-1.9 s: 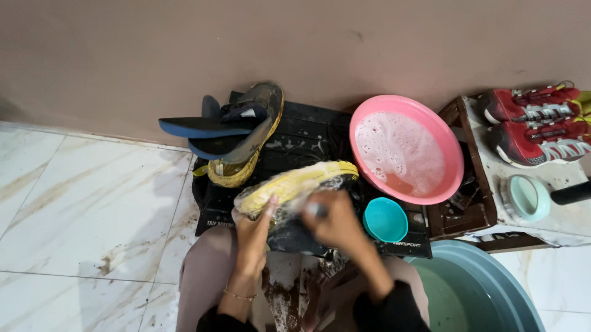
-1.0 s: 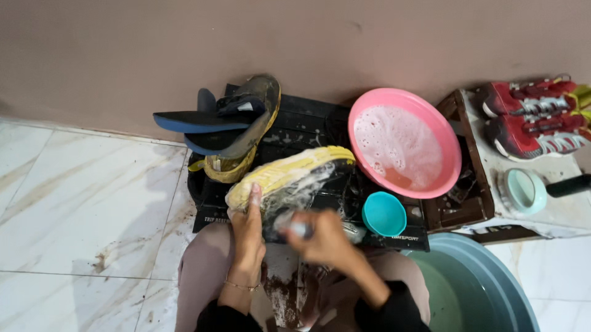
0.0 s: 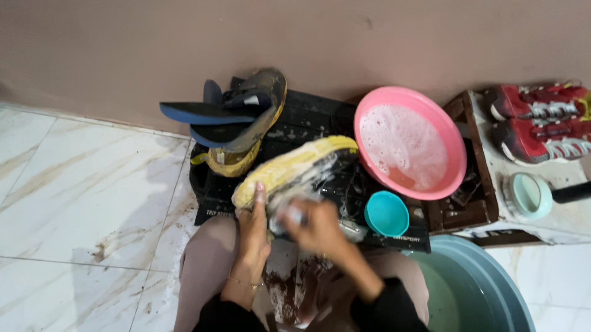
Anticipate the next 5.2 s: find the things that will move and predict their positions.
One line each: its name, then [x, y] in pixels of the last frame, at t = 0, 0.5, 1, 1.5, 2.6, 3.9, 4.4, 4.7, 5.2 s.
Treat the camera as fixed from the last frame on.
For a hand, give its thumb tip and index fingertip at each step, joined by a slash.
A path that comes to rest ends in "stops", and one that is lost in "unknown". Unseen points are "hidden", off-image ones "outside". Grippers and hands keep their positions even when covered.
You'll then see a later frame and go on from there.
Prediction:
soapy black shoe with yellow sole: [294, 181] [302, 177] [296, 184] [299, 180] [297, 187] [301, 184] [309, 178] [295, 181] [312, 176]
pale blue scrub brush: [290, 214] [298, 187] [329, 160] [341, 145] [293, 159] [362, 142] [392, 143] [396, 164] [373, 142]
left hand: [269, 169]/[252, 188] [281, 173]/[247, 191] [272, 176]/[247, 196] [278, 174]/[253, 194] [268, 196]/[255, 195] [273, 190]/[254, 194] [315, 188]/[285, 156] [336, 171]/[334, 136] [325, 157]/[323, 129]
right hand: [280, 211]/[287, 211] [294, 200]/[292, 197] [315, 189]/[319, 184] [329, 144]/[331, 143] [280, 181]/[279, 180] [349, 140]/[350, 141] [391, 133]/[392, 139] [392, 157]/[397, 154] [354, 149]/[357, 147]

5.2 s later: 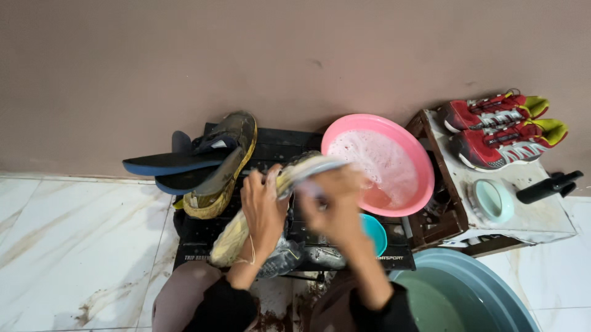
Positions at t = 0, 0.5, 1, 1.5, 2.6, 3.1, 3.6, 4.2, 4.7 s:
soapy black shoe with yellow sole: [275, 212] [274, 206] [273, 212] [274, 210] [295, 201] [293, 211] [289, 225] [284, 243] [281, 243]
pale blue scrub brush: [319, 175] [335, 165] [312, 182] [335, 172] [344, 179] [319, 187] [325, 183] [311, 206] [290, 220]
left hand: [287, 192]/[278, 167] [283, 188]/[280, 172] [291, 194]/[287, 171] [286, 188]/[283, 170] [301, 179]/[293, 158] [294, 189]/[282, 167] [289, 193]/[272, 178] [281, 204]/[261, 191] [276, 208]/[257, 194]
right hand: [303, 184]/[305, 181] [312, 176]/[313, 176] [304, 193]/[305, 194] [313, 184]/[314, 185] [324, 190]/[325, 199] [308, 191]/[314, 194] [303, 190]/[310, 194] [291, 219]/[300, 218] [269, 234]/[277, 235]

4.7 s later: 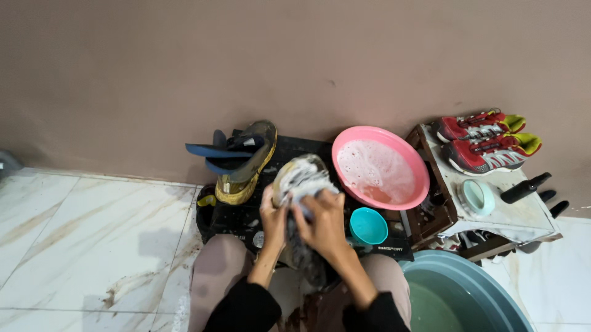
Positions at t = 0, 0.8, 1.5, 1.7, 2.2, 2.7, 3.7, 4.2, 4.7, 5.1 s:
soapy black shoe with yellow sole: [302, 219] [300, 229] [310, 252] [310, 257] [309, 257] [311, 260] [311, 261] [317, 252] [317, 249] [311, 241]
pale blue scrub brush: [314, 192] [320, 196] [325, 204] [338, 210] [343, 205] [320, 221] [336, 204] [351, 196] [336, 203] [338, 206]
left hand: [299, 190]/[284, 179] [300, 196]/[279, 176] [315, 230]/[312, 221] [312, 230]/[310, 221] [314, 223]/[310, 212] [314, 222]/[310, 215] [305, 229]/[307, 219] [312, 220]/[310, 209] [310, 217]/[303, 206] [299, 213]/[290, 200]
right hand: [297, 202]/[303, 203] [312, 197]/[316, 198] [312, 202]/[327, 217] [320, 212]/[329, 217] [328, 203]/[337, 209] [309, 217]/[317, 221] [314, 220]/[318, 225] [343, 189]/[349, 202] [331, 192]/[335, 205] [333, 196]/[337, 215]

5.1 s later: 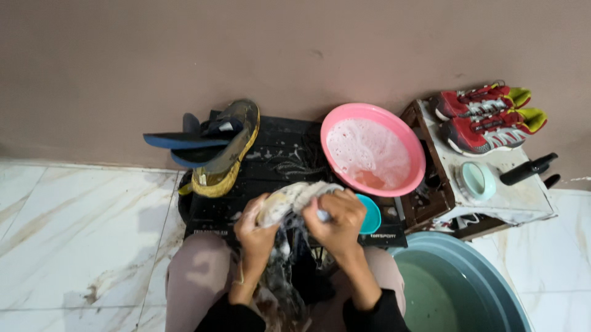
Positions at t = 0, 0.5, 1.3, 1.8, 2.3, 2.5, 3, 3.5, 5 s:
soapy black shoe with yellow sole: [295, 242] [292, 241] [290, 241] [292, 241] [279, 234] [279, 234] [277, 231] [276, 224] [270, 191]
pale blue scrub brush: [323, 205] [331, 191] [326, 189] [318, 194] [310, 194] [303, 198] [288, 204] [325, 195] [309, 172]
left hand: [281, 209]/[270, 196] [283, 210]/[270, 195] [286, 210]/[272, 195] [281, 210]/[269, 195] [273, 203]/[253, 187] [273, 201]/[252, 187] [270, 197]/[248, 184] [265, 191]/[246, 176] [245, 192]/[225, 189]
right hand: [317, 194]/[322, 216] [327, 178]/[333, 197] [322, 175]/[330, 195] [311, 178]/[320, 203] [305, 189]/[307, 208] [292, 192]/[294, 213] [287, 203]/[287, 208] [330, 186]/[328, 195] [294, 190]/[302, 182]

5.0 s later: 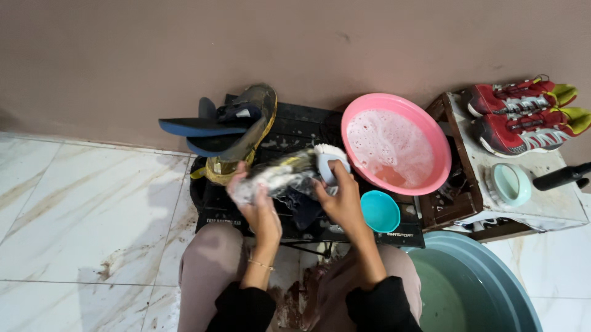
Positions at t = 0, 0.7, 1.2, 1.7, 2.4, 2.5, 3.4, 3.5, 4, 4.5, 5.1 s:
pale blue scrub brush: [331, 163] [298, 178] [314, 163] [327, 153] [329, 153] [311, 158] [315, 167] [324, 167] [319, 163] [286, 171] [336, 173]
left hand: [263, 182]/[242, 178] [258, 185]/[242, 177] [260, 183]/[244, 176] [262, 185]/[245, 177] [268, 187]/[250, 178] [265, 187]/[247, 178] [258, 176]/[239, 177] [257, 176]/[235, 178] [265, 172]/[239, 186] [264, 175]/[238, 174] [251, 180]/[261, 179]
right hand: [314, 182]/[322, 174] [286, 194]/[291, 203] [299, 178]/[304, 186] [308, 163]/[312, 166] [313, 156]/[318, 159] [298, 170]/[304, 175] [301, 179]/[308, 186] [311, 170]/[316, 177] [302, 169]/[309, 173] [273, 186]/[283, 191] [327, 170]/[332, 175]

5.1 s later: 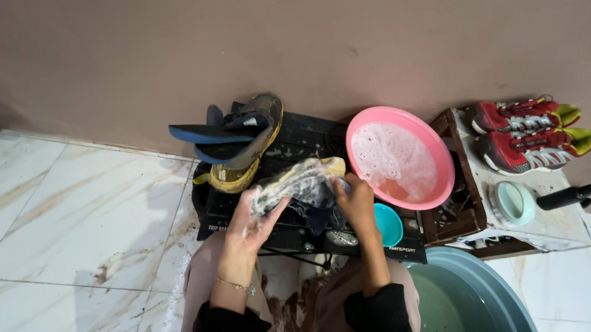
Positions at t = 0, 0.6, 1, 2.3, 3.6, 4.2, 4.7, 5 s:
soapy black shoe with yellow sole: [297, 187] [305, 170] [300, 182] [304, 180] [307, 176] stops
pale blue scrub brush: [342, 185] [371, 178] [382, 180] [286, 225] [292, 224] [304, 199] [303, 216] [301, 214]
left hand: [257, 189]/[267, 188] [294, 195]/[285, 180] [285, 210]/[270, 184] [276, 188]/[280, 194] [280, 186]/[284, 191] [281, 194]/[283, 198] [271, 192]/[285, 188] [257, 186]/[299, 188]
right hand: [332, 181]/[337, 187] [369, 169]/[369, 170] [377, 178]/[380, 177] [278, 222]/[286, 219] [291, 218]/[293, 221] [301, 207]/[299, 212] [285, 224]/[291, 225] [287, 221]/[289, 217]

